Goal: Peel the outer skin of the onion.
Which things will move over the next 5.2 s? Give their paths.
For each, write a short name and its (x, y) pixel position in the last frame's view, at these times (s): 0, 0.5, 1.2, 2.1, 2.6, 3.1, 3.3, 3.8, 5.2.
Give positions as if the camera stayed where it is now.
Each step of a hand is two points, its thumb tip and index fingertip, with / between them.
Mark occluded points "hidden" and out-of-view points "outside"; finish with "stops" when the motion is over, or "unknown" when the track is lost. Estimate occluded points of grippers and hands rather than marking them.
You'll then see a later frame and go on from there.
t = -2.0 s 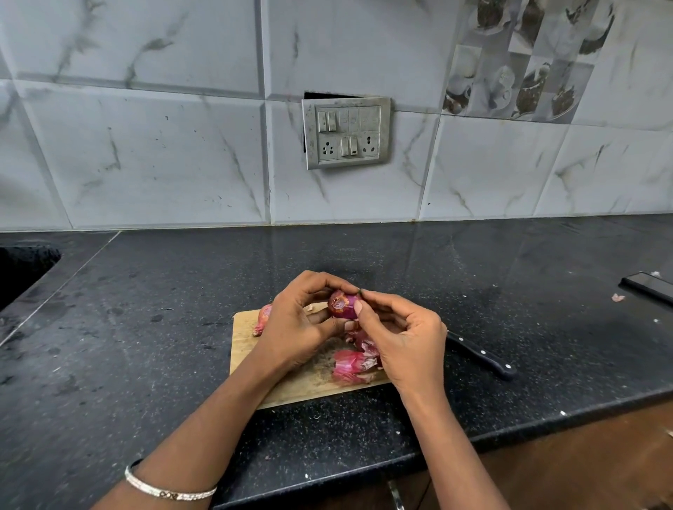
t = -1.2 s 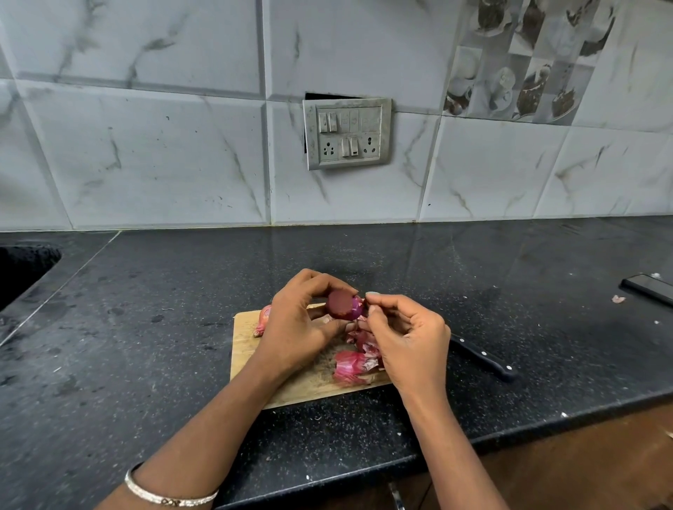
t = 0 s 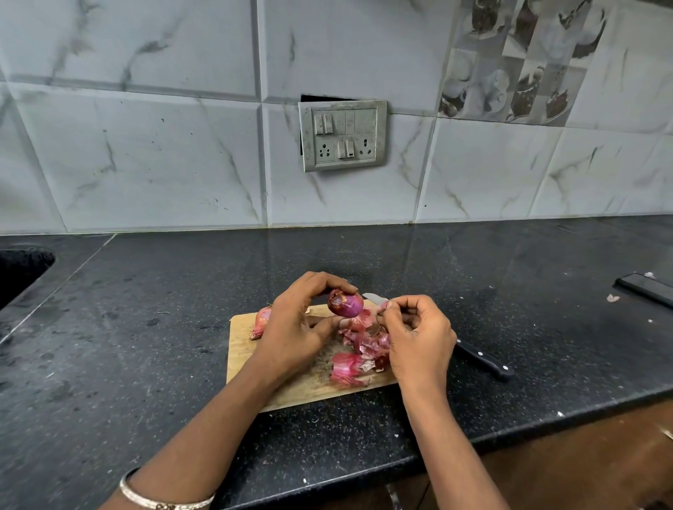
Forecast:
right hand: (392, 302)/(391, 304) (368, 299)/(366, 294) (360, 311)/(360, 297) (359, 307)/(360, 298) (388, 304)/(373, 300) (359, 302)/(356, 294) (359, 305)/(358, 293) (363, 311)/(358, 297) (386, 310)/(390, 297)

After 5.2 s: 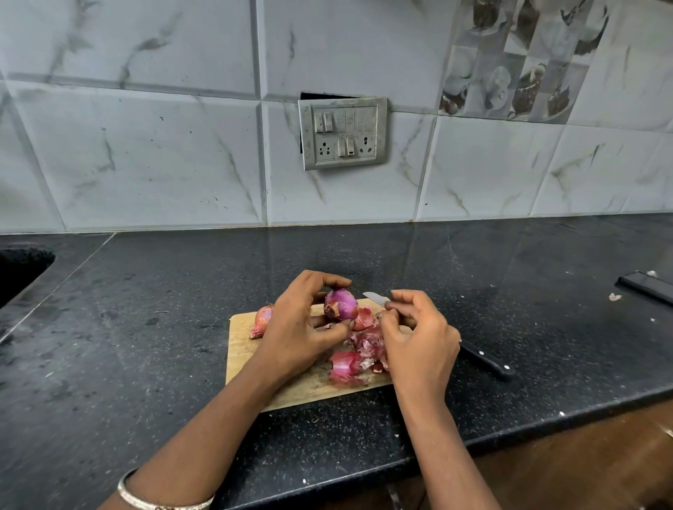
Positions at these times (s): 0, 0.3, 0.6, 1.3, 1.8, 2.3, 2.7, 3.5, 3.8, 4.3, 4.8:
left hand: (350, 322)/(350, 284) (358, 316)/(353, 286) (356, 319)/(353, 288) (358, 325)/(353, 287) (344, 332)/(351, 292) (343, 332)/(354, 293) (341, 330)/(353, 292) (344, 334)/(353, 295) (346, 336)/(356, 293) (362, 321)/(352, 290) (351, 328)/(347, 287)
right hand: (387, 310)/(390, 296) (379, 308)/(368, 297) (360, 305)/(360, 293) (381, 306)/(377, 299) (379, 305)/(377, 298) (354, 308)/(358, 292) (353, 309)/(356, 293) (366, 310)/(363, 305) (370, 311)/(373, 307) (379, 305)/(375, 297) (351, 304)/(354, 296)

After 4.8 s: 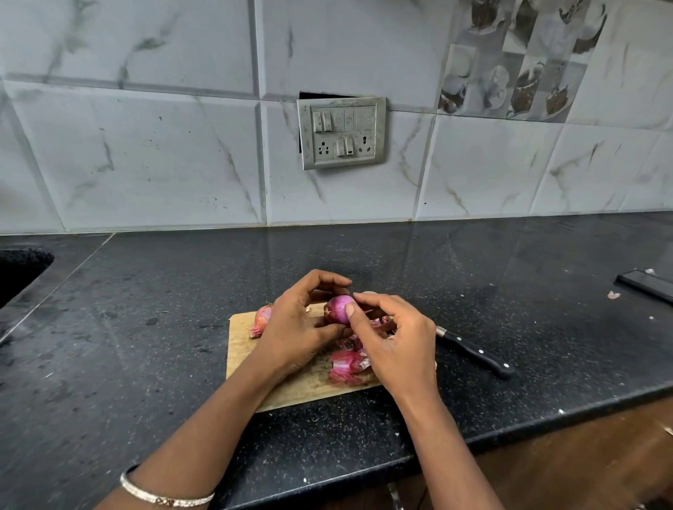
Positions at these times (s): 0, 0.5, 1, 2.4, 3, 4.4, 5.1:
right hand: (351, 303)/(353, 295) (362, 306)/(357, 293) (375, 310)/(364, 294) (364, 307)/(359, 298) (357, 309)/(354, 302) (361, 302)/(362, 305) (353, 303)/(359, 299)

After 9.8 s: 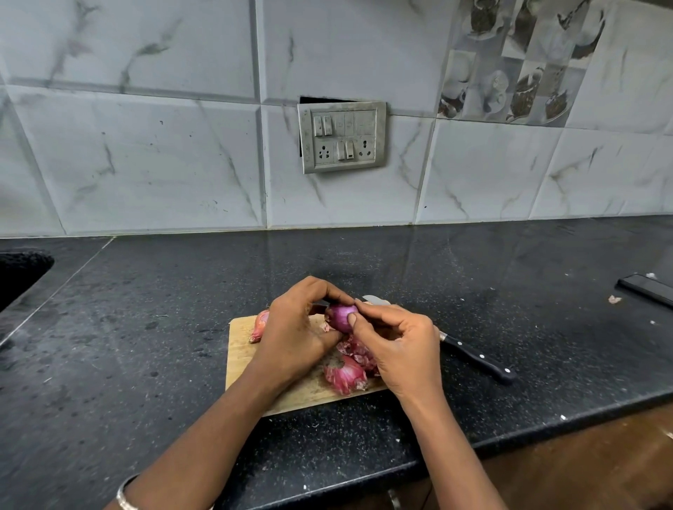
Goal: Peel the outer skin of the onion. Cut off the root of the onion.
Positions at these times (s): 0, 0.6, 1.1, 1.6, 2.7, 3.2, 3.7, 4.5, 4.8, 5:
small purple onion: (343, 318) (342, 317) (344, 316) (346, 316) (346, 316) (348, 307) (352, 307) (336, 297) (343, 312) (342, 318)
pile of pink onion skins: (353, 365) (353, 365) (353, 365) (353, 365) (353, 365) (353, 365) (353, 365) (357, 332) (382, 344) (382, 344)
left hand: (344, 326)/(350, 301) (347, 325)/(350, 299) (348, 325)/(349, 301) (353, 324)/(348, 301) (354, 326)/(346, 305) (355, 326)/(350, 291) (357, 314)/(353, 287) (338, 298)/(341, 280) (349, 316)/(347, 295) (352, 322)/(348, 300)
right hand: (351, 317)/(354, 303) (354, 314)/(357, 301) (368, 311)/(366, 304) (377, 305)/(375, 305) (373, 311)/(370, 309) (356, 307)/(360, 295) (385, 314)/(373, 298) (354, 346)/(341, 334) (444, 322)/(446, 310) (437, 334)/(440, 332)

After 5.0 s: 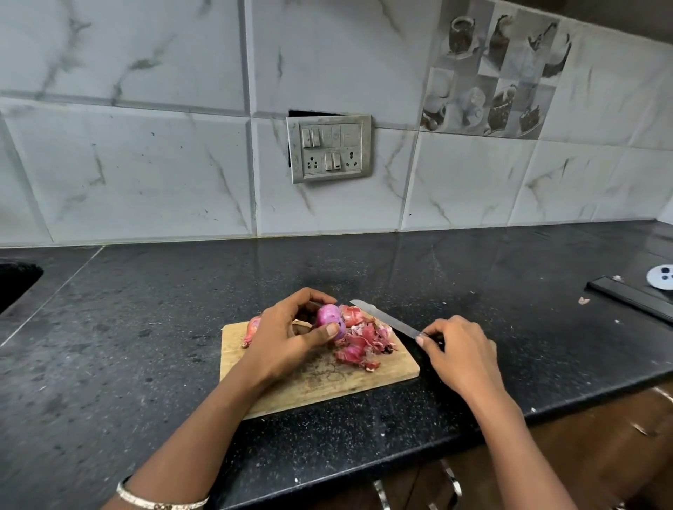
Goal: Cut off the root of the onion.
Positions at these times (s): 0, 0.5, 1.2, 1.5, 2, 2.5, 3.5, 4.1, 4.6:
small purple onion: (330, 322) (319, 337) (320, 339) (320, 339) (320, 340) (320, 338) (318, 338) (319, 334) (323, 329)
black-handled knife: (421, 338) (379, 376) (332, 364) (331, 360) (339, 363) (341, 366) (339, 360) (358, 330) (353, 324)
left hand: (340, 325)/(336, 305) (328, 352)/(323, 322) (327, 354)/(324, 332) (327, 354)/(322, 333) (326, 353)/(322, 333) (327, 354)/(323, 333) (325, 353)/(322, 332) (320, 344)/(317, 321) (321, 340)/(318, 313)
right hand: (420, 336)/(423, 334) (376, 356)/(371, 313) (348, 356)/(338, 311) (344, 358)/(336, 308) (342, 356)/(329, 319) (349, 361)/(339, 310) (349, 363)/(339, 307) (335, 324)/(337, 324) (340, 315)/(340, 324)

